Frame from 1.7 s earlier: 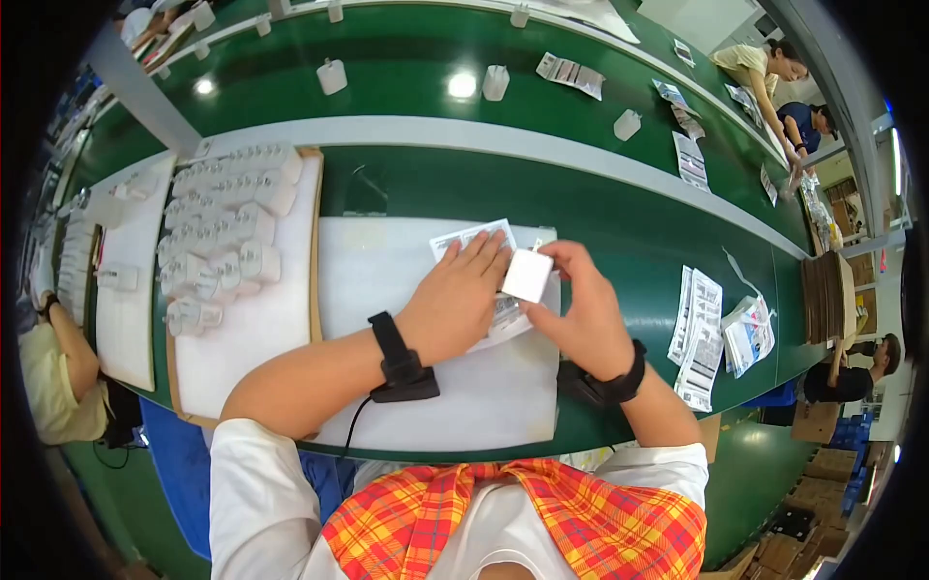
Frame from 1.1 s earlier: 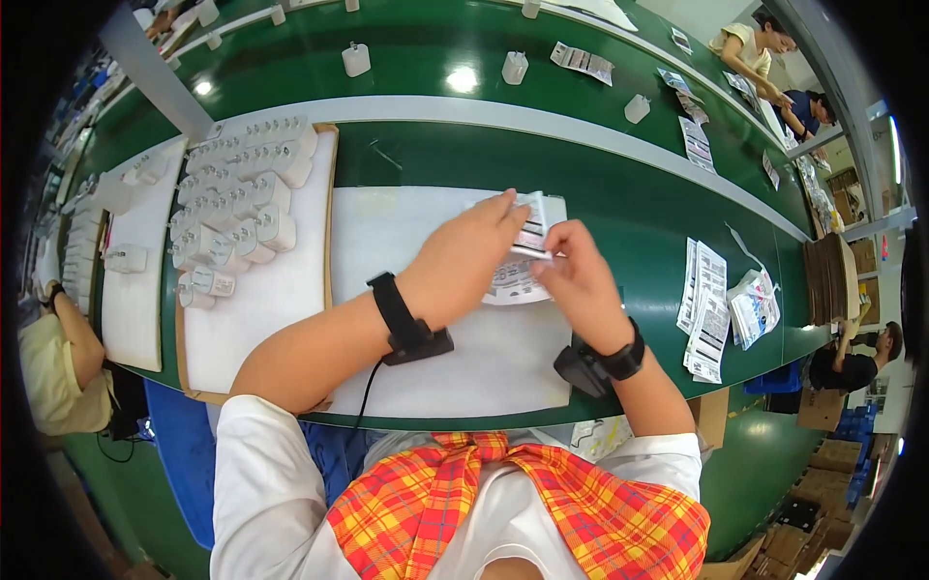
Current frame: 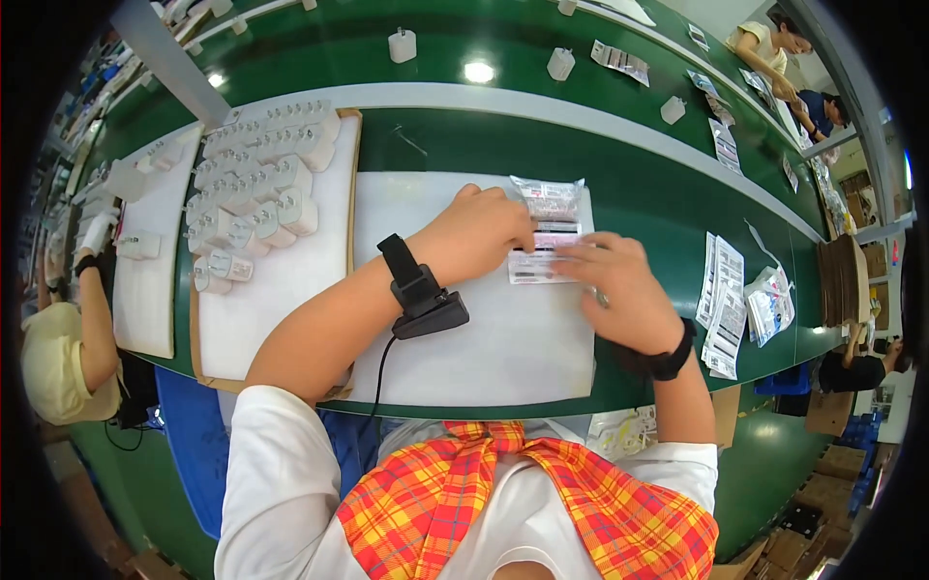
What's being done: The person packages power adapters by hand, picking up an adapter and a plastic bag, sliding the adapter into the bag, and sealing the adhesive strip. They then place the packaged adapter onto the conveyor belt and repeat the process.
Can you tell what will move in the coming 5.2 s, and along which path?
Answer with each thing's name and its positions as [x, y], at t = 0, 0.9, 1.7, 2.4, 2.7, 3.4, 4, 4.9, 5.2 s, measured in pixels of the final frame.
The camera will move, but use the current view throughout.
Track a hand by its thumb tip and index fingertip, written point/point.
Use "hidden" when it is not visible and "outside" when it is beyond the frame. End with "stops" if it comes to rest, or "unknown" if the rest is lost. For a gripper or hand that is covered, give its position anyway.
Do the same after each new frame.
printed plastic bag: [546, 232] [555, 230] [558, 224] [594, 39] stops
white power adapter: [672, 110] [672, 110] [672, 110] [672, 110] [672, 110] [716, 133] [634, 172] [565, 233] [578, 211]
printed plastic bag: hidden hidden hidden [722, 344] [673, 264] [540, 249] [537, 243] [557, 223] [562, 205]
left hand: [508, 244]/[525, 246] [518, 257]/[540, 243] [531, 270]/[525, 236] [534, 276]/[545, 245] [540, 253]/[555, 212] [523, 276]/[532, 223] [525, 253]/[545, 210] [531, 224]/[546, 179] [554, 202]/[550, 187]
right hand: [582, 283]/[562, 264] [762, 424]/[768, 415] [561, 230]/[537, 171] [718, 354]/[726, 342] [674, 288]/[680, 283] [713, 123]/[724, 120] [621, 207]/[625, 155] [569, 245]/[582, 225] [600, 241]/[601, 207]

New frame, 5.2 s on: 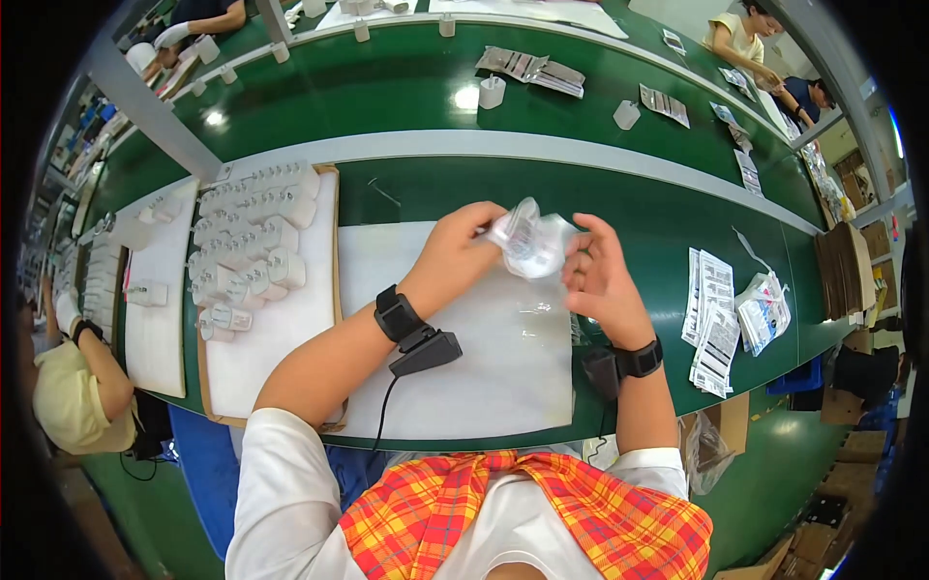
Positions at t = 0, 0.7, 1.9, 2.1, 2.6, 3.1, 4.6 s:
printed plastic bag: [530, 241] [539, 247] [538, 275] [532, 278] [528, 278] [467, 53] [467, 53]
white power adapter: [626, 115] [626, 115] [626, 115] [626, 115] [626, 115] [626, 115] [690, 142]
left hand: [514, 243]/[512, 226] [498, 259]/[515, 246] [509, 316]/[515, 293] [504, 322]/[507, 296] [488, 317]/[483, 292] [483, 281]/[489, 263] [481, 302]/[482, 256]
right hand: [561, 276]/[562, 241] [560, 265]/[552, 258] [737, 400]/[746, 379] [566, 309]/[583, 252] [557, 272]/[564, 210] [582, 176]/[589, 144] [690, 133]/[707, 138]

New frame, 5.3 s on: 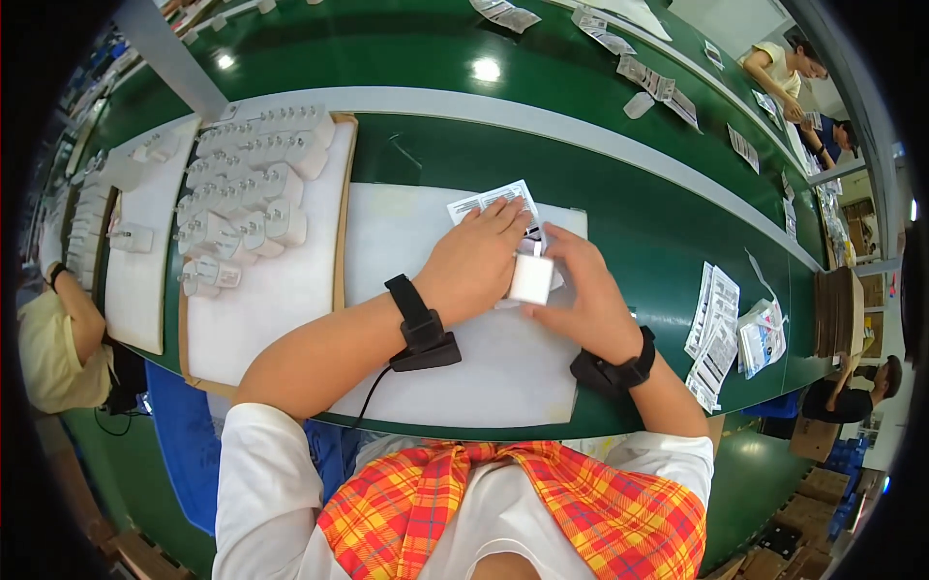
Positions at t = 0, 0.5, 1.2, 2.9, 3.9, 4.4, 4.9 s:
white power adapter: [531, 278] [523, 278] [522, 261] [554, 211] hidden hidden hidden
printed plastic bag: [498, 225] [519, 235] [546, 219] [557, 244] [568, 39] stops
printed plastic bag: hidden hidden hidden hidden hidden [716, 323] [536, 241]
left hand: [511, 256]/[524, 216] [506, 254]/[522, 205] [541, 220]/[534, 214] [522, 279]/[530, 262] [503, 267]/[522, 227] [508, 267]/[526, 232] [517, 266]/[525, 216]
right hand: [532, 295]/[552, 237] [542, 277]/[552, 252] [561, 244]/[555, 239] [724, 402]/[733, 385] [638, 195]/[654, 154] [695, 356]/[700, 343] [539, 328]/[512, 311]

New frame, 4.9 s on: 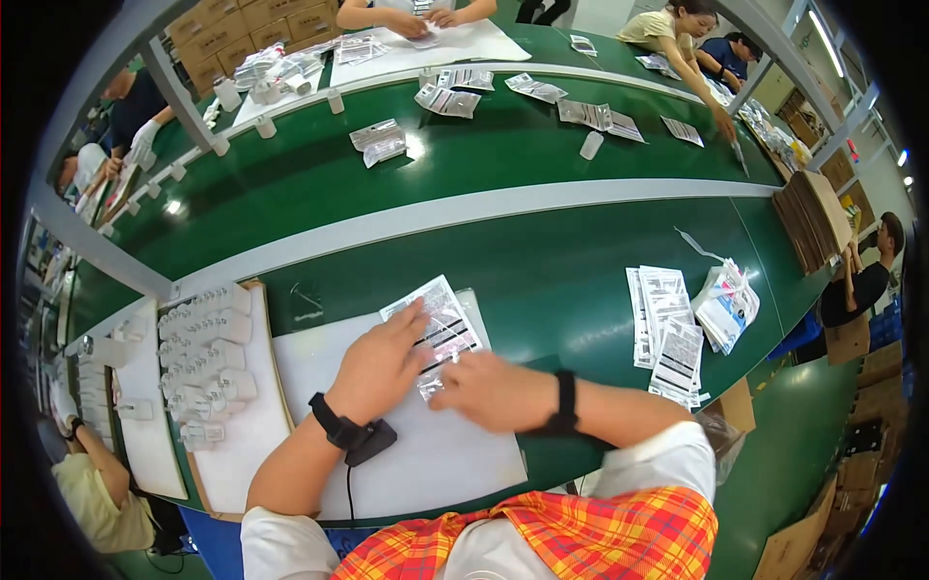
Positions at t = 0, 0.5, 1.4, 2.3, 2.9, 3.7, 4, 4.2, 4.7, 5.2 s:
white power adapter: [591, 145] [614, 151] [572, 136] [448, 346] [427, 347] [441, 363] [453, 327] [440, 312] [440, 307] [433, 312]
printed plastic bag: [440, 333] [443, 336] [420, 341] [424, 309] [426, 318] [446, 326] [462, 291] [453, 337] [453, 330] [449, 337]
left hand: [428, 362]/[424, 314] [437, 368]/[443, 338] [422, 367]/[441, 332] [423, 334]/[425, 293] [422, 335]/[409, 289] [432, 332]/[437, 324] [413, 316]/[425, 309] [415, 350]/[426, 340] [426, 362]/[440, 352] [427, 373]/[437, 354]
right hand: [472, 407]/[441, 401] [599, 153]/[620, 137] [589, 145]/[579, 123] [462, 366]/[449, 311] [455, 351]/[447, 333] [464, 332]/[461, 324] [484, 310]/[473, 319] [487, 346]/[477, 332] [456, 378]/[457, 376] [628, 387]/[624, 386]

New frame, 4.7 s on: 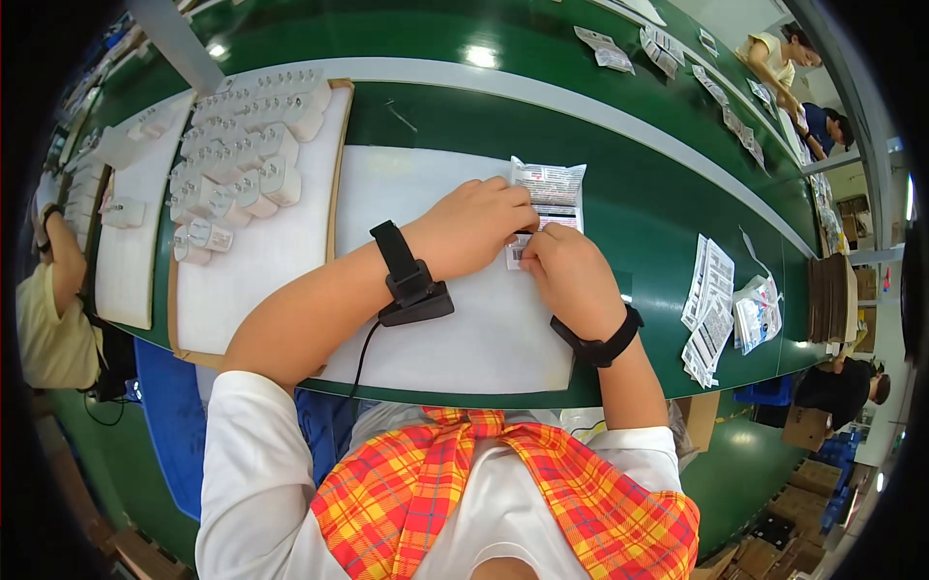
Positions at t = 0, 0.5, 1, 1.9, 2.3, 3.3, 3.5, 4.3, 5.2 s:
printed plastic bag: [547, 212] [541, 218] [552, 210] [702, 100] stops
white power adapter: [280, 184] [280, 184] [280, 184] [280, 184] [280, 184] [280, 184] [291, 173] [549, 237] [554, 203]
printed plastic bag: hidden hidden hidden hidden [710, 293] [558, 279] [551, 276] [507, 199] [570, 201]
left hand: [506, 233]/[525, 228] [506, 244]/[525, 228] [516, 257]/[523, 225] [515, 230]/[527, 200] [531, 232]/[547, 202] [557, 261]/[564, 209] [553, 255]/[568, 211] [518, 222]/[532, 185] [531, 206]/[541, 175]
right hand: [531, 261]/[532, 259] [679, 337]/[677, 334] [636, 289]/[654, 251] [708, 309]/[717, 292] [695, 323]/[701, 311] [326, 208]/[306, 167] [312, 196]/[299, 149] [550, 253]/[567, 194] [602, 219]/[604, 198]

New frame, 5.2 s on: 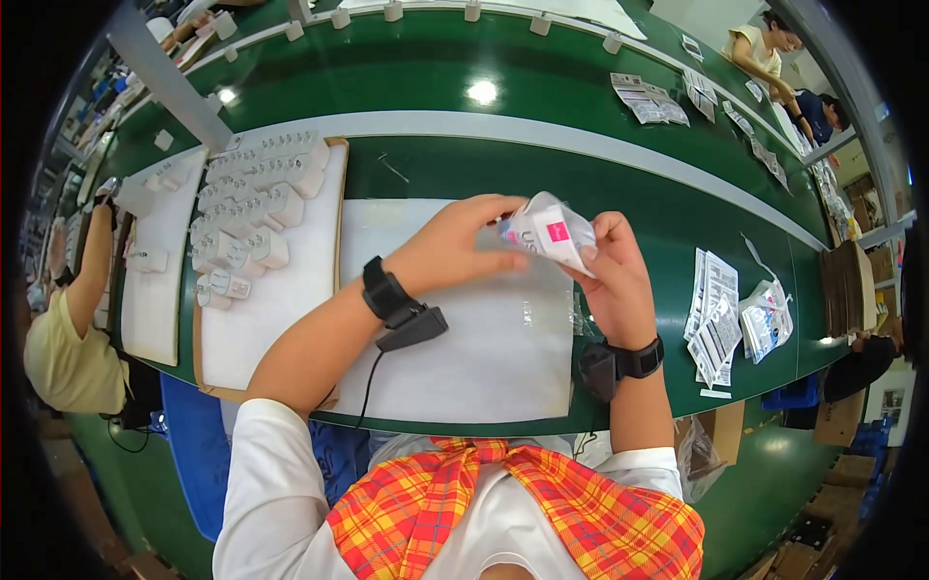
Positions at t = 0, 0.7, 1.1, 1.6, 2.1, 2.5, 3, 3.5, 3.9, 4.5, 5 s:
printed plastic bag: [552, 233] [553, 200] [540, 250] [540, 251] [533, 259] [545, 258] [541, 254] [590, 71] stops
printed plastic bag: hidden hidden hidden hidden hidden hidden hidden hidden [705, 337] [539, 274] [547, 315]
left hand: [516, 242]/[525, 211] [511, 212]/[518, 212] [498, 280]/[516, 273] [493, 285]/[512, 272] [494, 288]/[509, 273] [512, 287]/[523, 273] [508, 296]/[501, 263] [514, 269]/[518, 237] [514, 269]/[523, 242] [530, 292]/[544, 249] [543, 266]/[555, 250]
right hand: [582, 247]/[585, 225] [563, 230]/[552, 238] [525, 305]/[518, 294] [515, 307]/[511, 298] [688, 376]/[685, 374] [736, 418]/[748, 407] [582, 279]/[591, 222] [657, 183]/[683, 148] [698, 341]/[706, 324] [558, 393]/[537, 370] [325, 192]/[309, 160]

